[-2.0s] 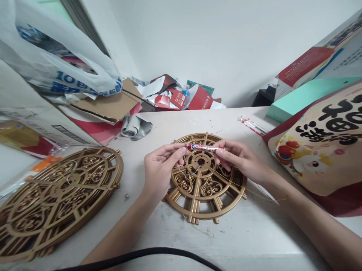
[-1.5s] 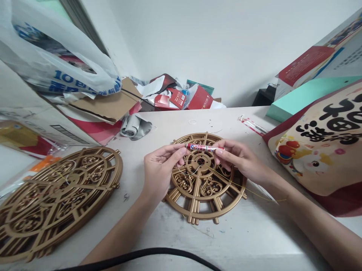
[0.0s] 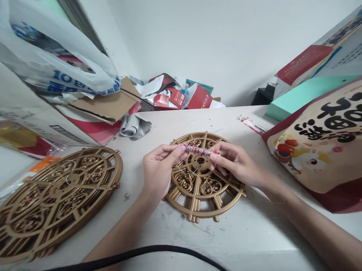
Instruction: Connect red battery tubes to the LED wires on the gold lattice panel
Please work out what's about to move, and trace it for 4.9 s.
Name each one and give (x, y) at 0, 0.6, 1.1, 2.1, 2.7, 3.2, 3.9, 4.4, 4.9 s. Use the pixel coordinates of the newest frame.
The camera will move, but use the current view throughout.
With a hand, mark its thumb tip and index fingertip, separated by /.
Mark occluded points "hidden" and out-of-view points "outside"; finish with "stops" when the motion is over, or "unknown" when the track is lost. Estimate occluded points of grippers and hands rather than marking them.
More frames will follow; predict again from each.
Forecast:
red batteries: (201, 151) (194, 147) (192, 144) (188, 143) (193, 146) stops
left hand: (185, 148)/(181, 149) (176, 145)/(172, 146) (173, 145)/(170, 146) (171, 144)/(169, 144) (175, 145)/(173, 145) stops
right hand: (211, 157)/(208, 159) (189, 158)/(190, 153) (190, 153)/(193, 156) (214, 145)/(211, 147) (211, 147)/(210, 155) (212, 147)/(212, 155) (211, 147)/(212, 155) (213, 146)/(212, 153) (212, 146)/(213, 156)

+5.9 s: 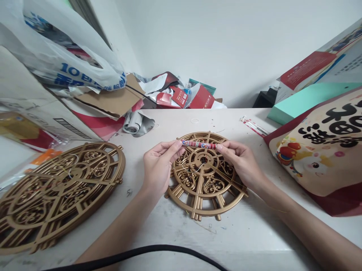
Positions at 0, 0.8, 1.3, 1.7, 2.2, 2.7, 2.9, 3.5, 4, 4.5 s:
red batteries: (199, 145) (199, 144) (203, 150) (223, 128) (236, 119) (249, 131) (254, 133) (229, 150) (227, 154) (227, 153)
left hand: (182, 144)/(179, 144) (182, 143)/(179, 144) (188, 147)/(186, 147) (196, 156)/(194, 152) (210, 174)/(199, 157) (192, 169)/(188, 158) (179, 167)/(186, 161) (187, 167)/(187, 167) stops
right hand: (217, 146)/(218, 155) (218, 145)/(218, 155) (211, 154)/(209, 157) (237, 132)/(234, 147) (250, 123)/(247, 130) (258, 119)/(257, 125) (255, 120)/(248, 129) (221, 150)/(221, 151) (218, 154)/(221, 157) (219, 155)/(220, 156)

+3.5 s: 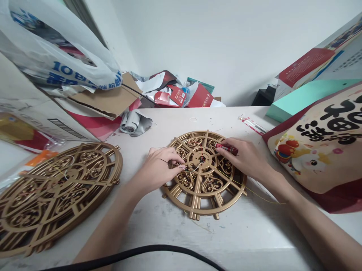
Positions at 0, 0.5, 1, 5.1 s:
red batteries: (227, 148) (225, 152) (225, 152) (243, 130)
round gold lattice panel with LED wires: (202, 160) (202, 160) (201, 159) (64, 179)
left hand: (185, 166)/(185, 167) (186, 166)/(186, 168) (185, 164)/(184, 167) (100, 198)/(96, 193)
right hand: (219, 149)/(219, 150) (216, 153)/(219, 156) (217, 154)/(218, 155) (238, 131)/(236, 129)

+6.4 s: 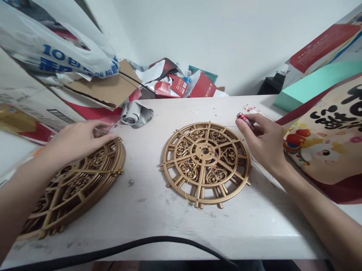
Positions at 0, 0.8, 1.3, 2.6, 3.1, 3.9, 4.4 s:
red batteries: (246, 120) (243, 122) (243, 123) (242, 124) stops
left hand: (120, 132)/(110, 128) (124, 132)/(119, 134) (124, 136)/(120, 135) unknown

